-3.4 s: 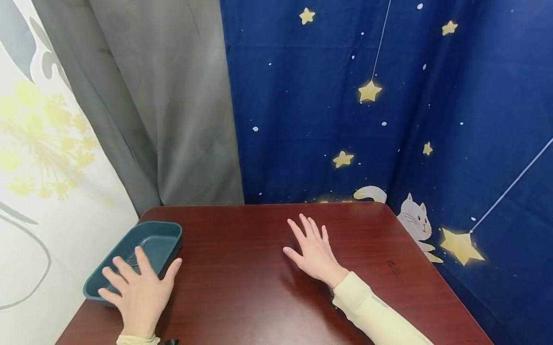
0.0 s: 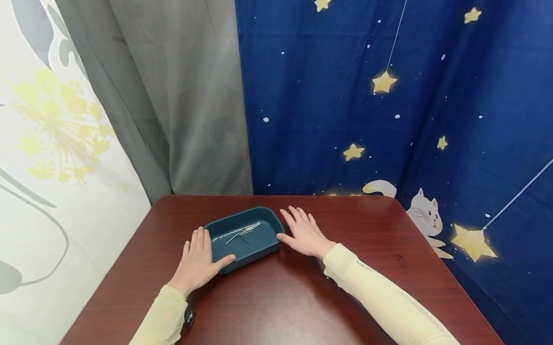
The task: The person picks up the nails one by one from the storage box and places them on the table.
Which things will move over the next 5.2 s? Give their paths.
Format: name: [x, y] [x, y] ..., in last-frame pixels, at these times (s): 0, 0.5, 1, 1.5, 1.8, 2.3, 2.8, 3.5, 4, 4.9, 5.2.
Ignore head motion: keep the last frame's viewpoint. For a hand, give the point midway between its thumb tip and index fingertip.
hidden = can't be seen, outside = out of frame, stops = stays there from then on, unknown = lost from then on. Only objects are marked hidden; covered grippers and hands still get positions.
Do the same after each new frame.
teal plastic storage box: [243, 239] [263, 236] [277, 234] [281, 235] [284, 235] stops
left hand: [213, 245] [232, 239] [247, 232] unknown

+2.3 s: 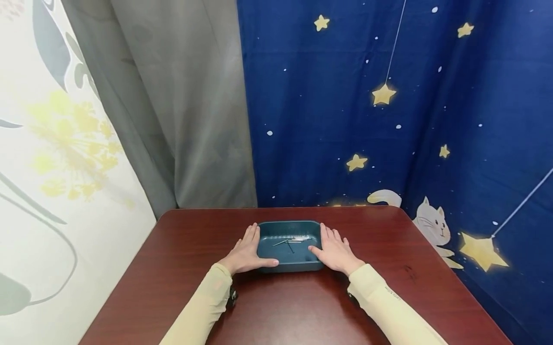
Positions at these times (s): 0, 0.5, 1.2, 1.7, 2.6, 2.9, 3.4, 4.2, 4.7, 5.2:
thin metal nail: hidden hidden hidden hidden [295, 239] [296, 235] [313, 232] [344, 239] [351, 251] [353, 257]
right hand: [310, 236] [293, 242] [290, 251] [291, 250] [294, 244] [299, 239] [316, 237] [348, 246] [354, 258] [355, 262]

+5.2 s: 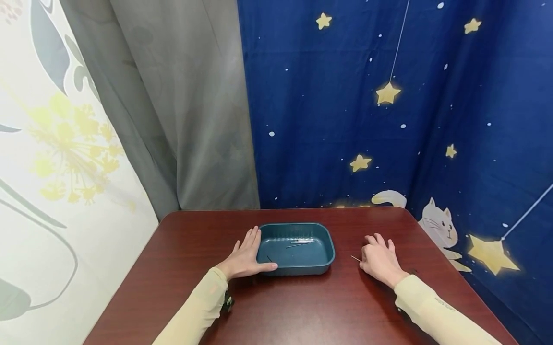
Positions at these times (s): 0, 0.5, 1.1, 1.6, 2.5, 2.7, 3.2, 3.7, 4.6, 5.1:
thin metal nail: [269, 259] [269, 259] [269, 259] [269, 259] [269, 259] [269, 259] [269, 259] [275, 256] [278, 256] [281, 253]
right hand: [359, 265] [360, 266] [351, 249] [325, 241] [278, 256] [271, 259] [270, 263] [275, 261] [280, 260] [286, 257]

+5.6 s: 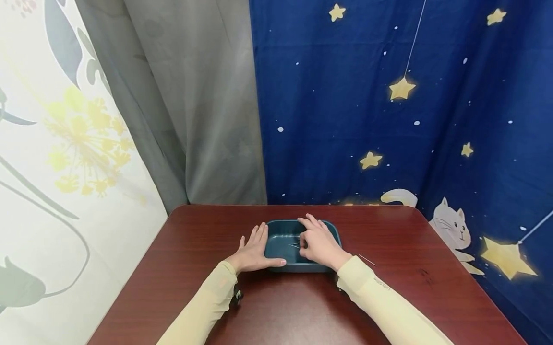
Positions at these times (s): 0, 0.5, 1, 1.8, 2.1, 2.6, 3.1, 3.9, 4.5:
thin metal nail: [295, 246] [301, 243] [312, 242] [331, 239] [343, 238] [358, 245] [365, 251] [367, 255] [368, 255]
right hand: [298, 251] [305, 248] [316, 248] [336, 244] [347, 243] [363, 251] [370, 257] stops

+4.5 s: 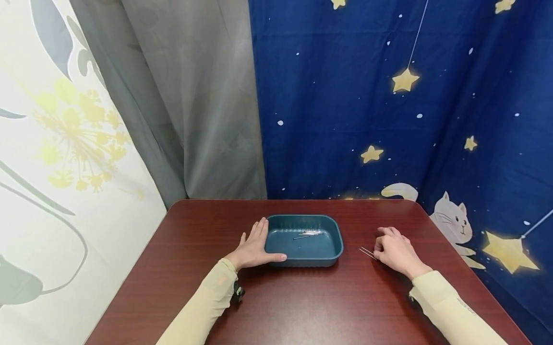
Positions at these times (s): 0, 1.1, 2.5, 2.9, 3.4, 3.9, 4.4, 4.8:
thin metal nail: [300, 238] [300, 238] hidden hidden [296, 244] [300, 242] [309, 239] [319, 235]
right hand: [373, 255] [319, 237] [297, 240] [298, 245] [298, 248] [303, 246] [314, 246] [322, 243]

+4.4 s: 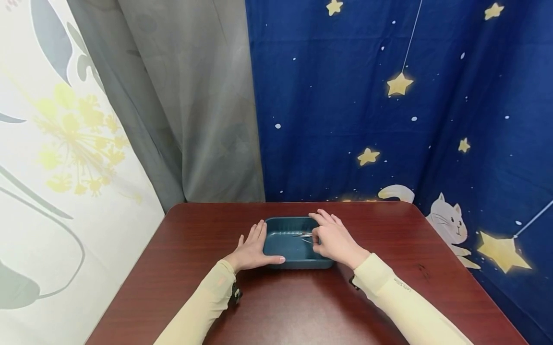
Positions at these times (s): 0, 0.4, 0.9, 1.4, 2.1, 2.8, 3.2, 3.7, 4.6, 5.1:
thin metal nail: [308, 241] [317, 237] [330, 231] [347, 231] [362, 241] [367, 249] [368, 249] [367, 249] hidden hidden
right hand: [312, 248] [321, 244] [335, 237] [352, 237] [367, 245] [372, 253] [372, 252] [360, 243] [313, 235] [305, 236]

